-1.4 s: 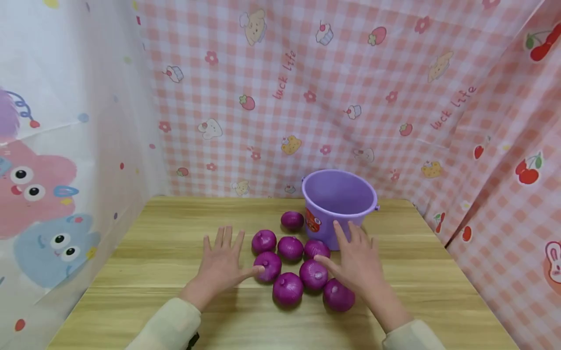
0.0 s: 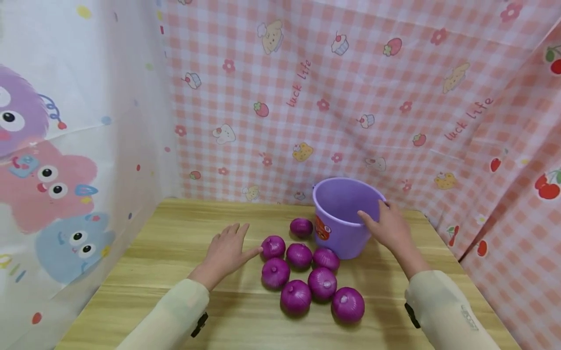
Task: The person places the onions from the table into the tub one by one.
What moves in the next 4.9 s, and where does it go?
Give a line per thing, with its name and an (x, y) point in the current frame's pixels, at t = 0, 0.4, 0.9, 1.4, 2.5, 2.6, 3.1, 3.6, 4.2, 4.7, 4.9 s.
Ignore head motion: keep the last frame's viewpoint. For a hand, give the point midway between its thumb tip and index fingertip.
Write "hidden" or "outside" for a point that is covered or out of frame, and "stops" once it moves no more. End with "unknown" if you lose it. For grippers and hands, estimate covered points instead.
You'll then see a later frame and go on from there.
purple onion: (275, 273) (275, 273) (275, 273) (275, 273) (275, 273) (275, 273) (275, 272) (274, 272) (275, 251) (282, 217) (291, 206)
left hand: (254, 233) (255, 232) (255, 235) (256, 238) (272, 264) (273, 265) (274, 266) (274, 265) (275, 246) (283, 212) (290, 203)

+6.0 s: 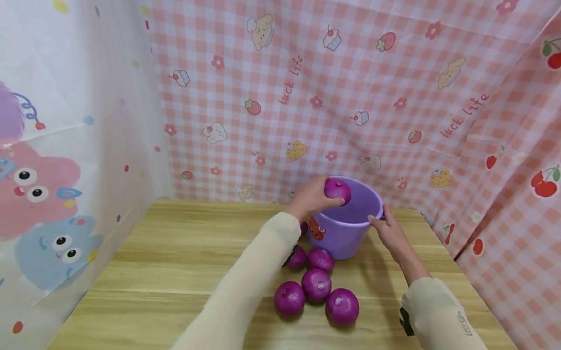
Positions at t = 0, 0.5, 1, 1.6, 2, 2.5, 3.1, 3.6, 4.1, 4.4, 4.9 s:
purple onion: (337, 192) (339, 196) (338, 209) hidden hidden hidden hidden hidden hidden hidden hidden
left hand: (334, 189) (336, 195) (335, 196) (329, 190) (310, 188) (281, 198) (260, 223) (262, 238) (266, 243) stops

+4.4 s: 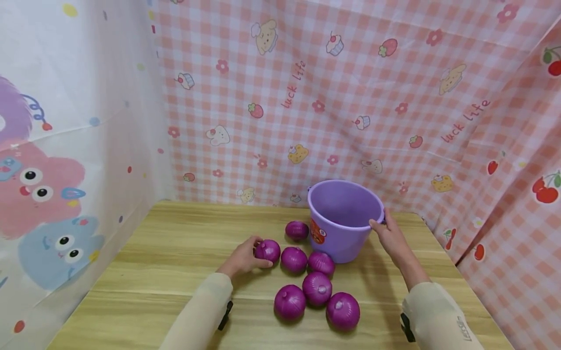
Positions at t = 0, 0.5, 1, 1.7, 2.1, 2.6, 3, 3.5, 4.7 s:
purple onion: (267, 252) (265, 250) (265, 235) (274, 213) (286, 202) (312, 186) (337, 189) (353, 201) hidden
left hand: (267, 248) (266, 245) (265, 231) (275, 209) (286, 198) (309, 183) (331, 186) (347, 198) (335, 192)

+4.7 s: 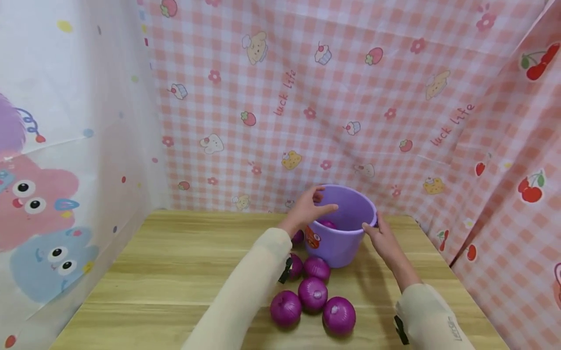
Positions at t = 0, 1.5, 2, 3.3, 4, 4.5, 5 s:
purple onion: (286, 308) (286, 308) (285, 308) (284, 266) (289, 234) (305, 217) (320, 201)
left hand: (328, 197) (282, 297) (284, 301) (282, 258) (290, 229) (305, 211) (320, 196)

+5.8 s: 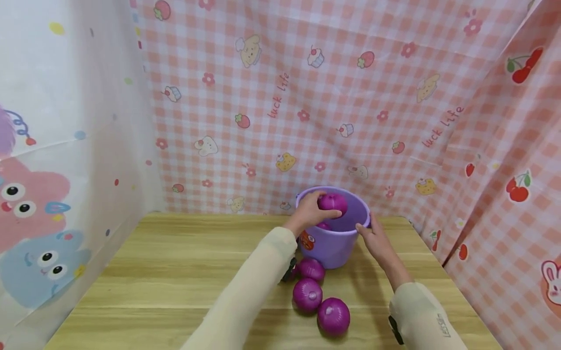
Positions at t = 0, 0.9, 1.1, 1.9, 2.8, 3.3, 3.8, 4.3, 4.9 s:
purple onion: (333, 316) (333, 316) (333, 316) (333, 316) (334, 317) (342, 315) (344, 315) (344, 303) (340, 282)
left hand: (330, 201) (317, 195) (308, 199) (312, 274) (336, 310) (341, 311) (341, 310) (342, 297) (338, 277)

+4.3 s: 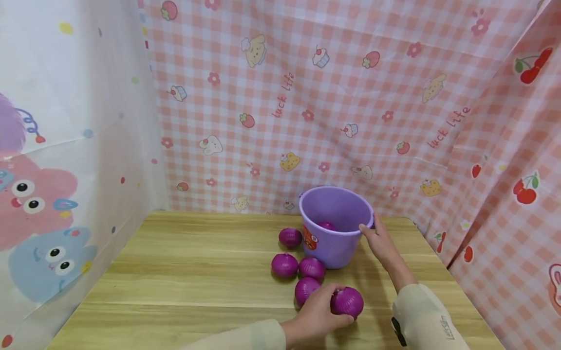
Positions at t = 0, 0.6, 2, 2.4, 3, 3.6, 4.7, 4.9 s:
purple onion: (347, 303) (344, 282) (328, 206) (334, 197) (328, 198) (318, 220) stops
left hand: (346, 297) (342, 277) (324, 202) (330, 194) (326, 195) (321, 195) (307, 192) (302, 195)

